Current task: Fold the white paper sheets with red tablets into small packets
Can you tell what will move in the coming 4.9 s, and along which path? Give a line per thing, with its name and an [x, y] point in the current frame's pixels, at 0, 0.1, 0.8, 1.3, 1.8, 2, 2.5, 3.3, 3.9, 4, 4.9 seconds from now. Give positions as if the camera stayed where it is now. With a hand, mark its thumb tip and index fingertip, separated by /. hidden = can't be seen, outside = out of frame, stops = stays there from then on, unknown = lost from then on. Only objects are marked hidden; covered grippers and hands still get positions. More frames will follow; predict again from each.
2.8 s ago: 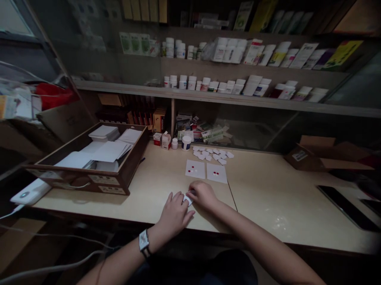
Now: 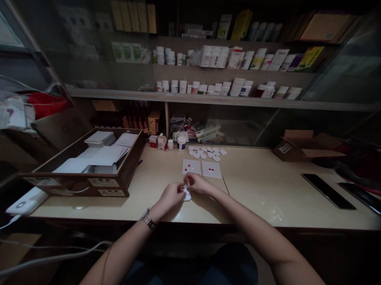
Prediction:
small folded white paper packet: [187, 193] [186, 193] [185, 180] [184, 181] [184, 182] [183, 182] [184, 181] [184, 177] [184, 179] [184, 178] [185, 172]
left hand: [184, 194]/[186, 194] [184, 192]/[185, 193] [188, 177]/[185, 179] [186, 178]/[184, 179] [186, 178]/[183, 179] [185, 181]/[183, 180] [185, 180]/[184, 179] [186, 177]/[183, 176] [186, 173]/[182, 175] stops
right hand: [188, 190]/[184, 183] [187, 188]/[183, 181] [186, 175]/[187, 176] [189, 179]/[184, 179] [190, 181]/[183, 182] [188, 183]/[182, 181] [186, 178]/[187, 181] [187, 175]/[186, 177] [185, 176]/[187, 179] [185, 175]/[187, 179] [186, 176]/[188, 176]

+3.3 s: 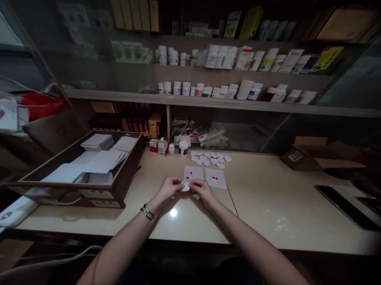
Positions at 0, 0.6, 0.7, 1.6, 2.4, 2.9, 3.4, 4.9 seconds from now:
left hand: [187, 186]/[184, 185] [187, 182]/[183, 184] [188, 182]/[183, 184] [188, 183]/[184, 181] [190, 184]/[185, 179] [187, 186]/[188, 177] [186, 186]/[187, 188] [188, 187]/[191, 188]

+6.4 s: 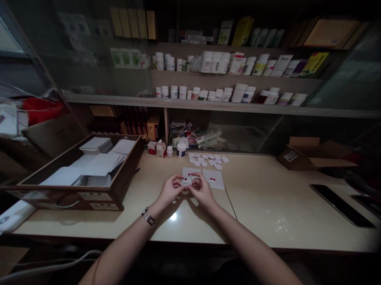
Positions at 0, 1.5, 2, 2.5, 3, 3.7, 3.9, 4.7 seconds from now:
small folded white paper packet: [186, 183] [185, 184] [186, 187] [188, 186] [229, 166] stops
white paper sheet with red tablets: [192, 173] [192, 173] [192, 173] [192, 173] [192, 173] [192, 176] [192, 176] [181, 209]
left hand: [189, 186]/[183, 180] [188, 187]/[183, 186] [188, 188]/[184, 189] [183, 181]/[182, 186] [180, 181]/[181, 182] [175, 178]/[178, 180] [173, 179]/[176, 179] [176, 227]/[181, 219]
right hand: [188, 186]/[190, 177] [184, 189]/[186, 182] [187, 186]/[189, 185] [192, 182]/[193, 183] [233, 167]/[232, 167] [190, 191]/[192, 185] [185, 192]/[190, 187] [189, 230]/[185, 217]

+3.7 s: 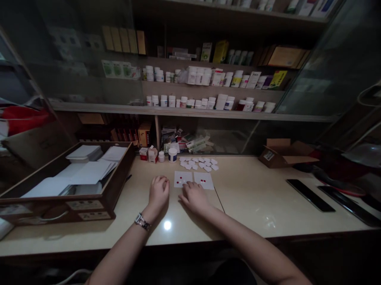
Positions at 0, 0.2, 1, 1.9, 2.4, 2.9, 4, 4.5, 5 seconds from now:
white paper sheet with red tablets: [183, 179] [184, 179] [174, 212] [172, 210] [173, 209] [172, 209] [173, 212] [173, 201] [173, 198]
left hand: [167, 182]/[170, 183] [165, 183]/[168, 183] [169, 230]/[174, 221] [174, 233]/[175, 217] [173, 232]/[173, 221] [173, 233]/[173, 221] [166, 224]/[167, 228] [166, 206]/[166, 211] [166, 200]/[168, 196]
right hand: [182, 193]/[184, 188] [178, 195]/[182, 190] [182, 232]/[178, 219] [181, 230]/[177, 217] [179, 226]/[176, 216] [179, 217]/[177, 215] [184, 224]/[180, 224] [180, 210]/[180, 212] [180, 199]/[179, 198]

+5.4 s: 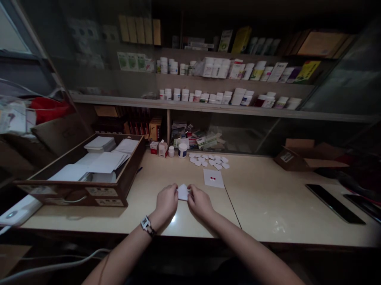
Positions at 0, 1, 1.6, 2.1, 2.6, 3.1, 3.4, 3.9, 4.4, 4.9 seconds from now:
white paper sheet with red tablets: [183, 192] [183, 193] [184, 193] [184, 195] [185, 197] [189, 198] [187, 195] [187, 194] stops
left hand: [177, 192]/[178, 192] [184, 201]/[185, 199] [183, 207]/[184, 194] [184, 210]/[183, 195] [183, 205]/[182, 194] [184, 201]/[187, 196] [186, 209]/[185, 210] [185, 205]/[185, 206] [187, 198]/[184, 204] [183, 197]/[181, 202]
right hand: [190, 195]/[188, 191] [190, 195]/[187, 195] [192, 202]/[191, 201] [184, 213]/[192, 198] [186, 216]/[190, 202] [192, 216]/[192, 211] [196, 204]/[190, 200] [196, 208]/[188, 201] [189, 198]/[189, 199] [188, 198]/[186, 194]

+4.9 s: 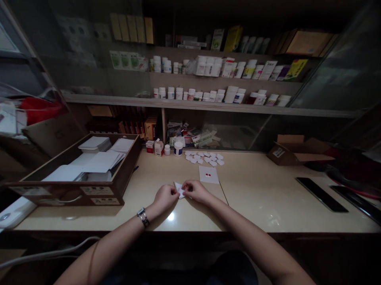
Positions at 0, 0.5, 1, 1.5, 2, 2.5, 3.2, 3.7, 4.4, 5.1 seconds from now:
left hand: [179, 194]/[178, 199] [178, 197]/[183, 193] [181, 210]/[183, 197] [182, 212]/[184, 197] [177, 193]/[179, 192] [175, 196]/[178, 186] [178, 192]/[181, 189] [180, 188]/[176, 190] [180, 192]/[178, 191] [183, 190]/[176, 189]
right hand: [184, 194]/[182, 191] [185, 195]/[182, 189] [185, 195]/[182, 189] [192, 192]/[187, 191] [181, 191]/[181, 187] [182, 194]/[179, 191] [181, 194]/[179, 190] [182, 189]/[183, 188] [181, 186]/[182, 188] [180, 185]/[181, 190]

